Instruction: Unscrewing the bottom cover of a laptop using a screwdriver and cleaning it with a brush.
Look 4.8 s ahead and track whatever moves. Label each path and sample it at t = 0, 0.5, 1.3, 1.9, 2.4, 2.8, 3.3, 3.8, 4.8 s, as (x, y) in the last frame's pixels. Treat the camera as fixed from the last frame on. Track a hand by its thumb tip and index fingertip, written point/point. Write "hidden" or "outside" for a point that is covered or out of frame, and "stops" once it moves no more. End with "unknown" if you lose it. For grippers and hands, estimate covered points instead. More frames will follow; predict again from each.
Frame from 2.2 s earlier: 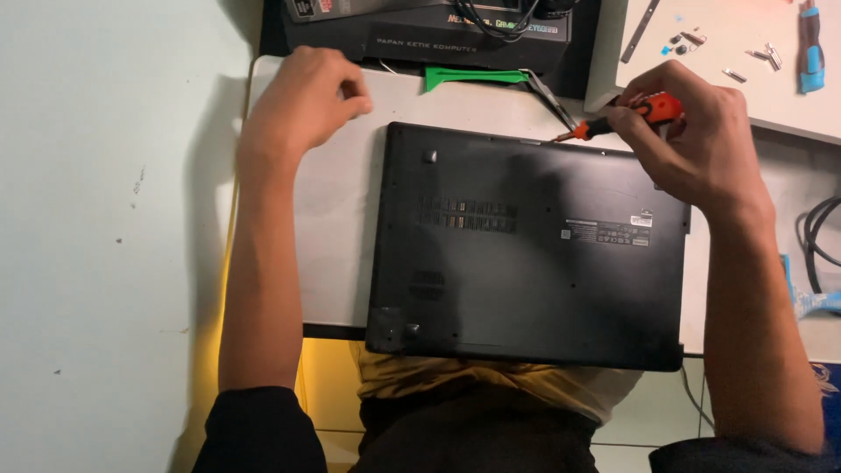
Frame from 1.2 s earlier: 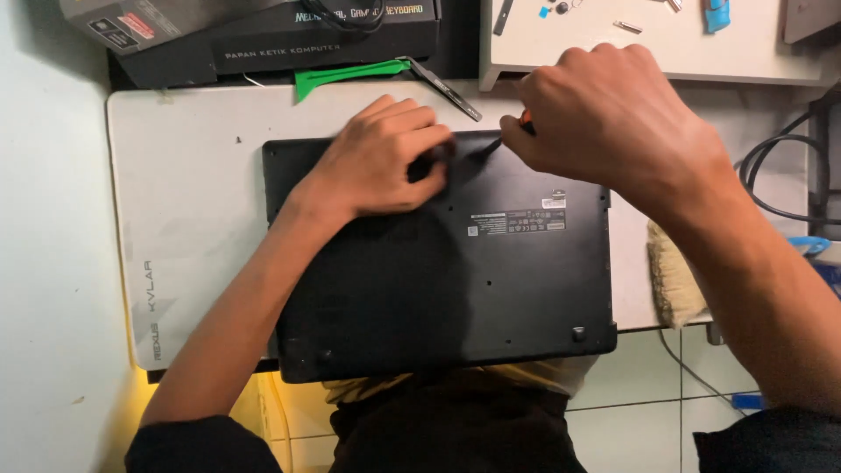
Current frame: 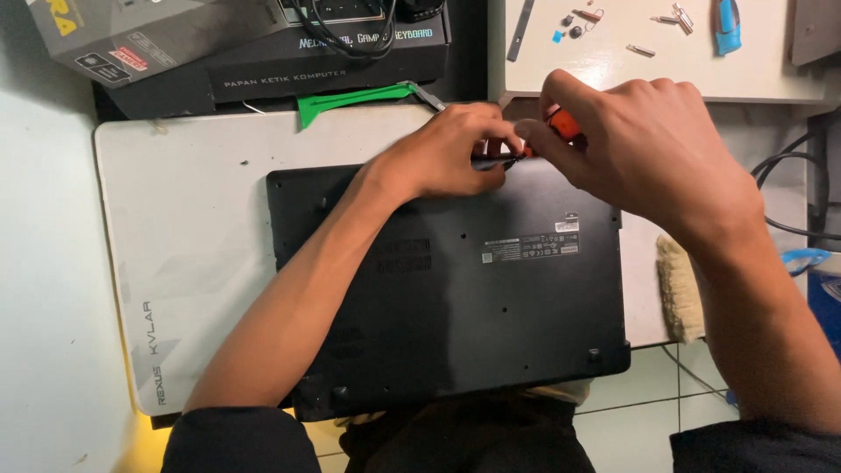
orange and black screwdriver: (553, 129) (476, 162) (558, 138) (558, 137) (555, 135) (552, 129) (558, 137) (550, 135) (557, 123)
right hand: (531, 126)/(576, 116) (467, 192)/(494, 120) (556, 121)/(578, 133) (546, 139)/(546, 127) (541, 136)/(549, 121) (508, 137)/(559, 109) (523, 151)/(544, 111) (539, 123)/(558, 138) (539, 130)/(574, 119)

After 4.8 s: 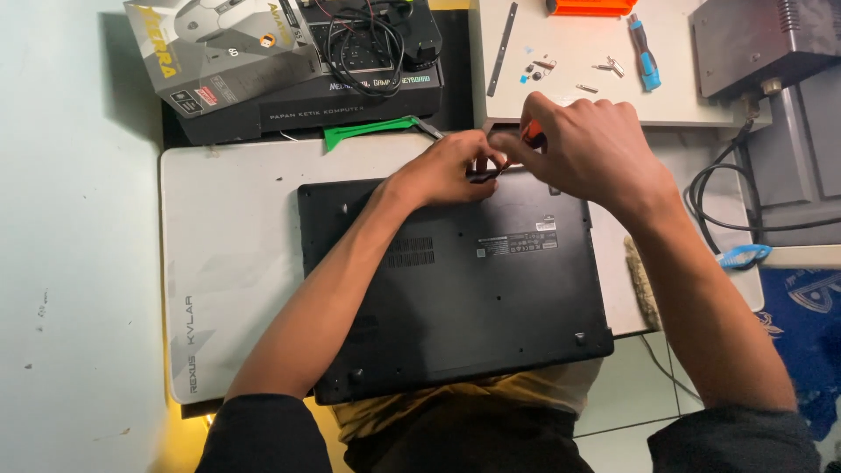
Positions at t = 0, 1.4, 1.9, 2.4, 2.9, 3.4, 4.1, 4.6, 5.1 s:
orange and black screwdriver: (527, 137) (615, 162) (641, 161) (624, 168) (587, 161) (591, 160) (613, 150) stops
left hand: (499, 184)/(495, 171) (314, 164)/(313, 151) (575, 233)/(542, 171) (585, 223)/(565, 166) (582, 225)/(561, 167) (579, 224)/(562, 166) (583, 198)/(567, 168) stops
right hand: (513, 141)/(540, 134) (615, 151)/(618, 154) (644, 143)/(651, 154) (620, 153)/(634, 162) (595, 148)/(631, 176) (591, 162)/(607, 156) (602, 147)/(618, 149) (588, 151)/(616, 150) (599, 152)/(610, 134)

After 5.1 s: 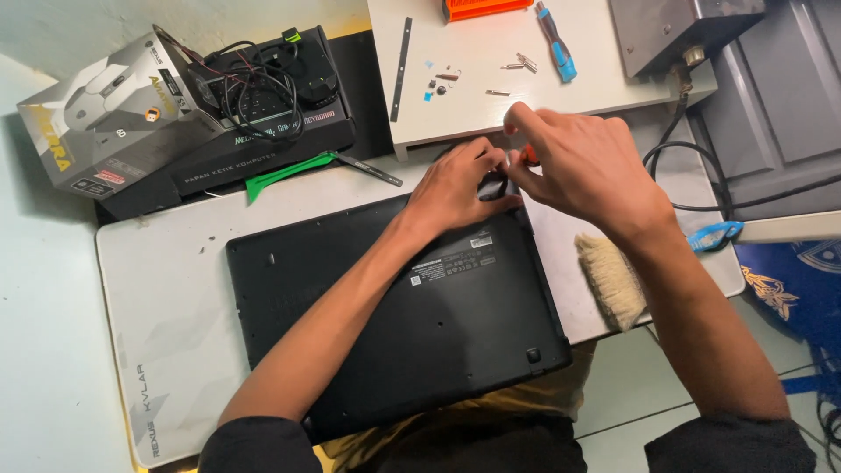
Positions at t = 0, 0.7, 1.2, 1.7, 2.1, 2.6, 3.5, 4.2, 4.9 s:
orange and black screwdriver: (526, 155) (522, 153) (523, 149) (532, 147) (524, 155) (524, 152) (532, 137) (545, 147) (542, 143)
left hand: (519, 206)/(502, 173) (517, 205)/(501, 173) (518, 205)/(501, 173) (522, 204)/(504, 173) (520, 207)/(503, 173) (515, 204)/(502, 173) (519, 206)/(507, 168) (483, 172)/(499, 175) (488, 172)/(501, 173)
right hand: (515, 158)/(524, 137) (510, 164)/(527, 143) (510, 153)/(528, 144) (520, 145)/(540, 139) (513, 171)/(528, 146) (514, 153)/(524, 142) (519, 145)/(530, 124) (537, 139)/(556, 133) (524, 140)/(565, 127)

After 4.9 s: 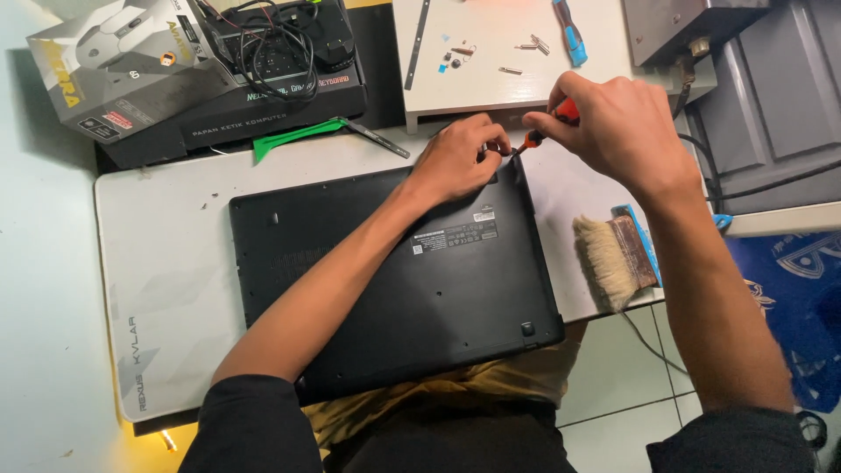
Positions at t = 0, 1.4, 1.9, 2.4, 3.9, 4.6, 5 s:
orange and black screwdriver: (549, 125) (543, 136) (548, 130) (538, 124) (468, 174) (507, 167) (551, 138)
left hand: (494, 152)/(506, 154) (493, 153)/(506, 155) (493, 151)/(512, 153) (498, 157)/(500, 147) (200, 200)/(197, 192) (226, 229)/(239, 223) (416, 252)/(367, 177)
right hand: (532, 121)/(572, 111) (536, 129)/(555, 132) (530, 134)/(550, 128) (508, 134)/(552, 106) (479, 170)/(481, 168) (530, 158)/(520, 163) (570, 146)/(555, 142)

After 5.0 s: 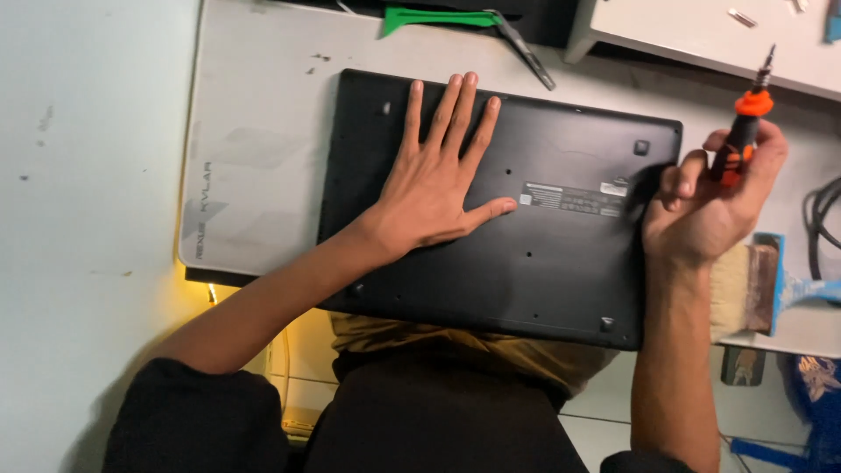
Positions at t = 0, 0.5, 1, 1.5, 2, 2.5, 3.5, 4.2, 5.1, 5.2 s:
orange and black screwdriver: (744, 126) (823, 158) (767, 175) (722, 190) (734, 214) (733, 216) (699, 194) (720, 181) (729, 183) (733, 184)
left hand: (520, 203)/(502, 98) (623, 251)/(633, 149) (602, 287)/(643, 218) (515, 167)/(533, 91) (444, 178)/(450, 104) (446, 179)/(451, 106) (668, 224)/(658, 186) (643, 142)/(711, 137) (652, 176)/(686, 183) (655, 181)/(683, 189)
right hand: (764, 144)/(746, 133) outside/(828, 161) (789, 195)/(777, 181) (775, 192)/(742, 194) (804, 205)/(760, 217) (755, 195)/(747, 212) (695, 183)/(742, 226) (695, 156)/(749, 179) (709, 172)/(736, 164) (705, 186)/(733, 169)

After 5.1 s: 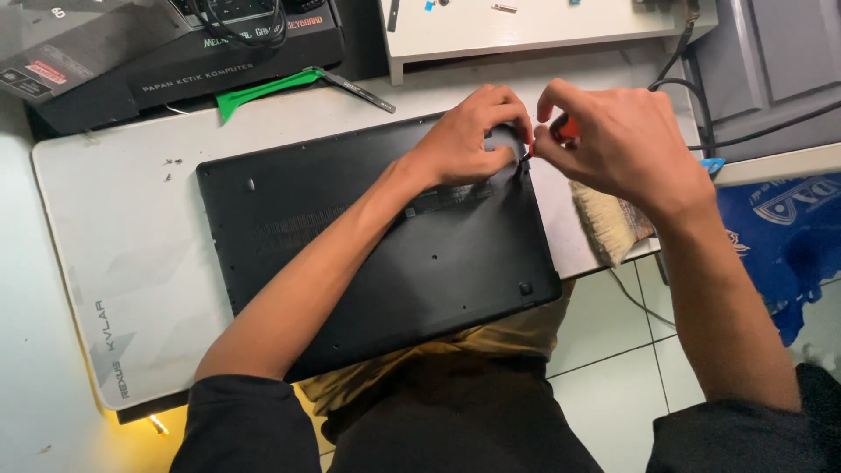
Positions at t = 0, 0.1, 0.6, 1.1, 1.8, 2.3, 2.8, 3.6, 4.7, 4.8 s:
orange and black screwdriver: (555, 134) (555, 134) (554, 135) (547, 129) (554, 136) (574, 130) (601, 140) (461, 168) (495, 124) (494, 124)
left hand: (501, 150)/(528, 146) (505, 153)/(528, 151) (499, 160)/(528, 158) (504, 158)/(519, 151) (499, 158)/(523, 155) (510, 156)/(529, 155) (377, 141)/(371, 141) (153, 154)/(159, 162) (387, 268)/(382, 160) (365, 244)/(349, 140)
right hand: (536, 132)/(553, 117) (537, 144)/(552, 123) (530, 117)/(569, 119) (527, 143)/(545, 118) (553, 139)/(540, 120) (551, 129)/(585, 115) (587, 134)/(602, 125) (456, 161)/(466, 157) (517, 122)/(515, 118) (513, 120)/(512, 117)

